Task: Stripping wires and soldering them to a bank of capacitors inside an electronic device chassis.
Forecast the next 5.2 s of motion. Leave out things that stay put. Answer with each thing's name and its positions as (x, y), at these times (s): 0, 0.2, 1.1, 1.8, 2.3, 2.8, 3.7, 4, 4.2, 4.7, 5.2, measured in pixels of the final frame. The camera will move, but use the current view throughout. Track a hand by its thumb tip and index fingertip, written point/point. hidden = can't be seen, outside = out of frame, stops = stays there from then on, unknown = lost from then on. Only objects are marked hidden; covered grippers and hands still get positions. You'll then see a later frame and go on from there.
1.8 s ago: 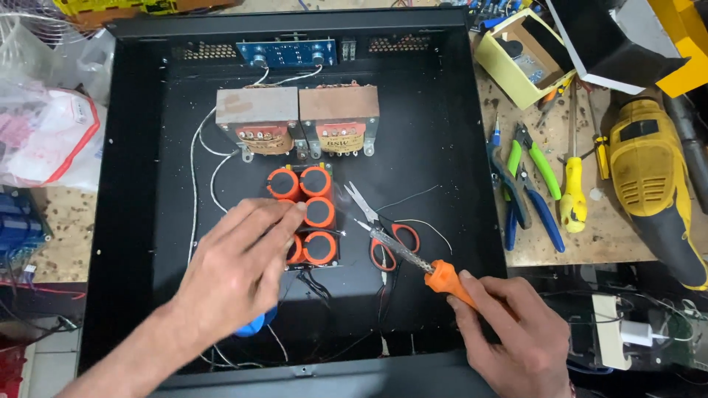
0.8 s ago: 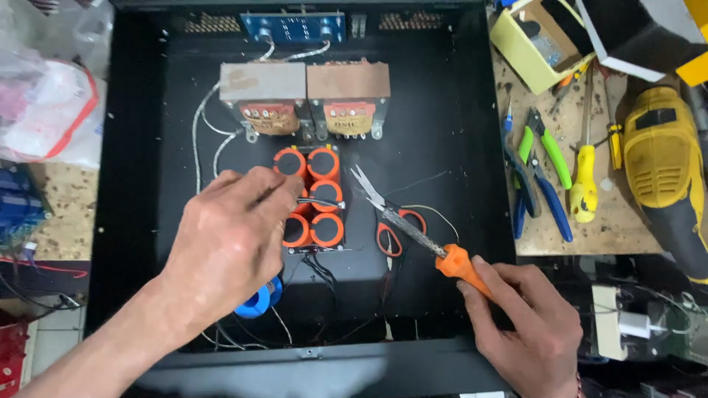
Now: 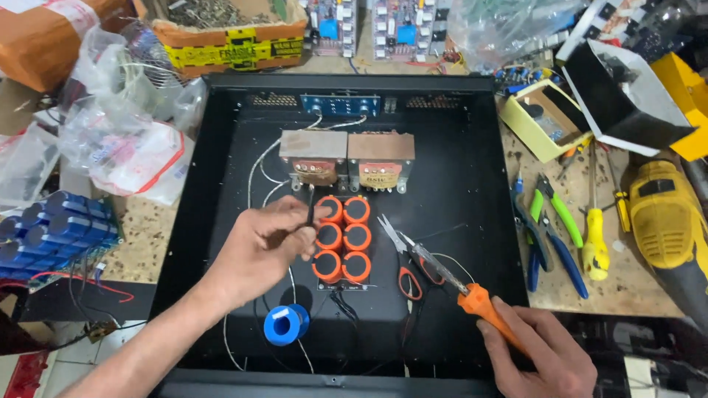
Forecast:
orange-handled soldering iron: (473, 298) (472, 299) (476, 298) (477, 299) (475, 297) (596, 363) (481, 300) (469, 300) (465, 294) stops
black insulated wire: (311, 208) (335, 222) (294, 220) (289, 216) (295, 230) stops
silver solder wire: hidden hidden hidden hidden hidden hidden hidden (361, 285) (365, 288) (367, 270) (368, 253)
left hand: (310, 235)/(315, 252) (313, 251)/(329, 230) (335, 260)/(351, 257) (334, 262)/(354, 253) (359, 253)/(363, 247) (458, 247)/(464, 256) (326, 268)/(332, 264) (334, 278)/(341, 276) (340, 277)/(344, 277) (340, 274)/(343, 275) (338, 272)/(357, 260)
right hand: (484, 322)/(494, 300) (484, 327)/(492, 300) (486, 323)/(499, 299) (487, 323)/(500, 299) (484, 323)/(497, 298) (514, 340)/(527, 315) (485, 322)/(502, 303) (477, 324)/(493, 300) (478, 319)/(489, 294) (481, 316)/(490, 294) (476, 316)/(484, 294)

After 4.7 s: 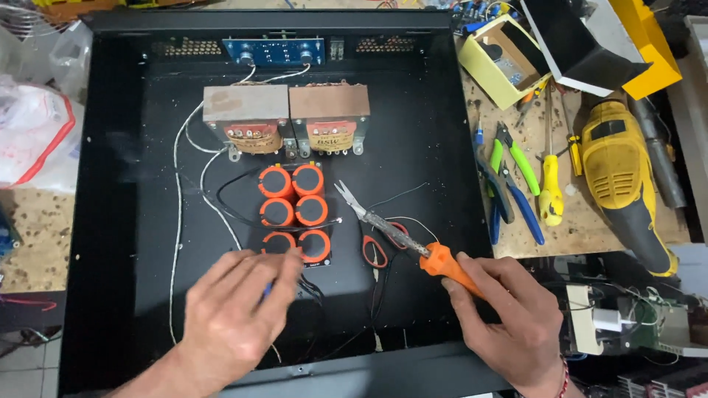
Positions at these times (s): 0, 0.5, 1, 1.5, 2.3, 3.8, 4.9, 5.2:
silver solder wire: (325, 249) (324, 229) (313, 239) (311, 251) (314, 233) (331, 227) stops
left hand: (292, 259)/(296, 260) (291, 255)/(312, 240) (273, 262)/(306, 259) (255, 261)/(295, 251) (277, 241)/(300, 241) (302, 244)/(321, 236) (303, 240)/(322, 229) (295, 240)/(323, 230)

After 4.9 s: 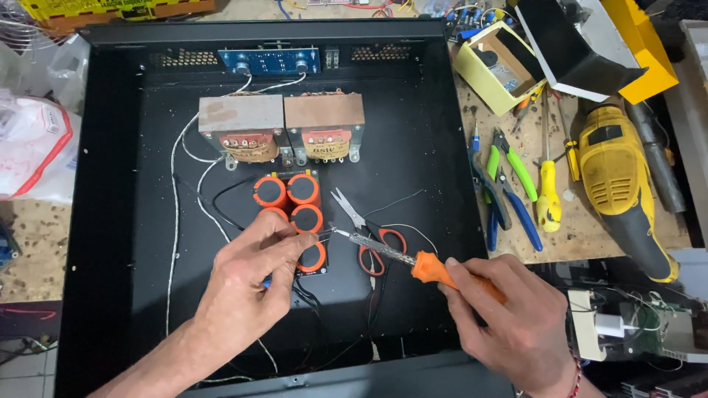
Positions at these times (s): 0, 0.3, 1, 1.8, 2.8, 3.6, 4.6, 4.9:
orange-handled soldering iron: (426, 268) (427, 267) (429, 266) (430, 269) (430, 270) (408, 283) (374, 247) (365, 277)
blue solder spool: (267, 284) (267, 284) (267, 284) (267, 284) (267, 284) (239, 316) hidden hidden
silver solder wire: (323, 240) (324, 238) (327, 237) (327, 238) (325, 239) (258, 322) (342, 290) (319, 319)
left hand: (296, 251)/(315, 240) (289, 251)/(316, 241) (299, 247)/(318, 239) (296, 250)/(316, 243) (299, 250)/(317, 243) (237, 339)/(238, 312) (324, 300)/(331, 303) (277, 347)/(291, 348)
right hand: (446, 282)/(448, 268) (445, 283)/(449, 266) (448, 285)/(449, 264) (447, 289)/(450, 266) (447, 286)/(451, 265) (429, 293)/(425, 276) (353, 289)/(355, 295) (353, 309)/(362, 322)

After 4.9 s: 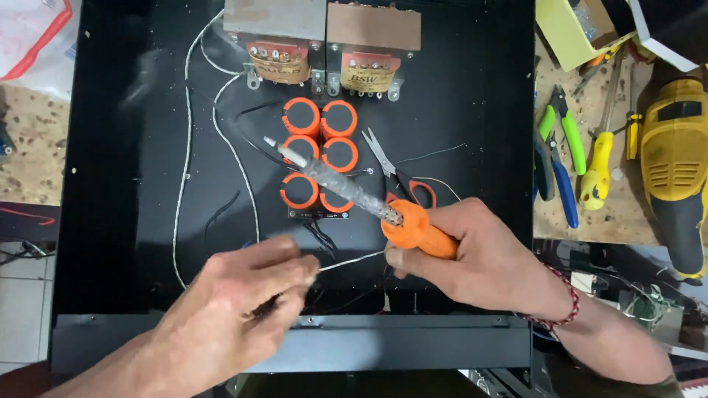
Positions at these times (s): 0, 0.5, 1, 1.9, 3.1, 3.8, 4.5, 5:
orange-handled soldering iron: (405, 224) (443, 252) (425, 239) (421, 240) stops
silver solder wire: (350, 261) (292, 235) (295, 237) (299, 237) stops
left hand: (302, 284)/(318, 287) (260, 252)/(258, 264) (272, 251)/(273, 255) (260, 256)/(260, 268) (264, 255)/(263, 266) (274, 253)/(269, 262) stops
right hand: (388, 256)/(394, 271) (467, 270)/(463, 240) (442, 251)/(445, 233) (440, 251)/(447, 240) (430, 255)/(444, 241) stops

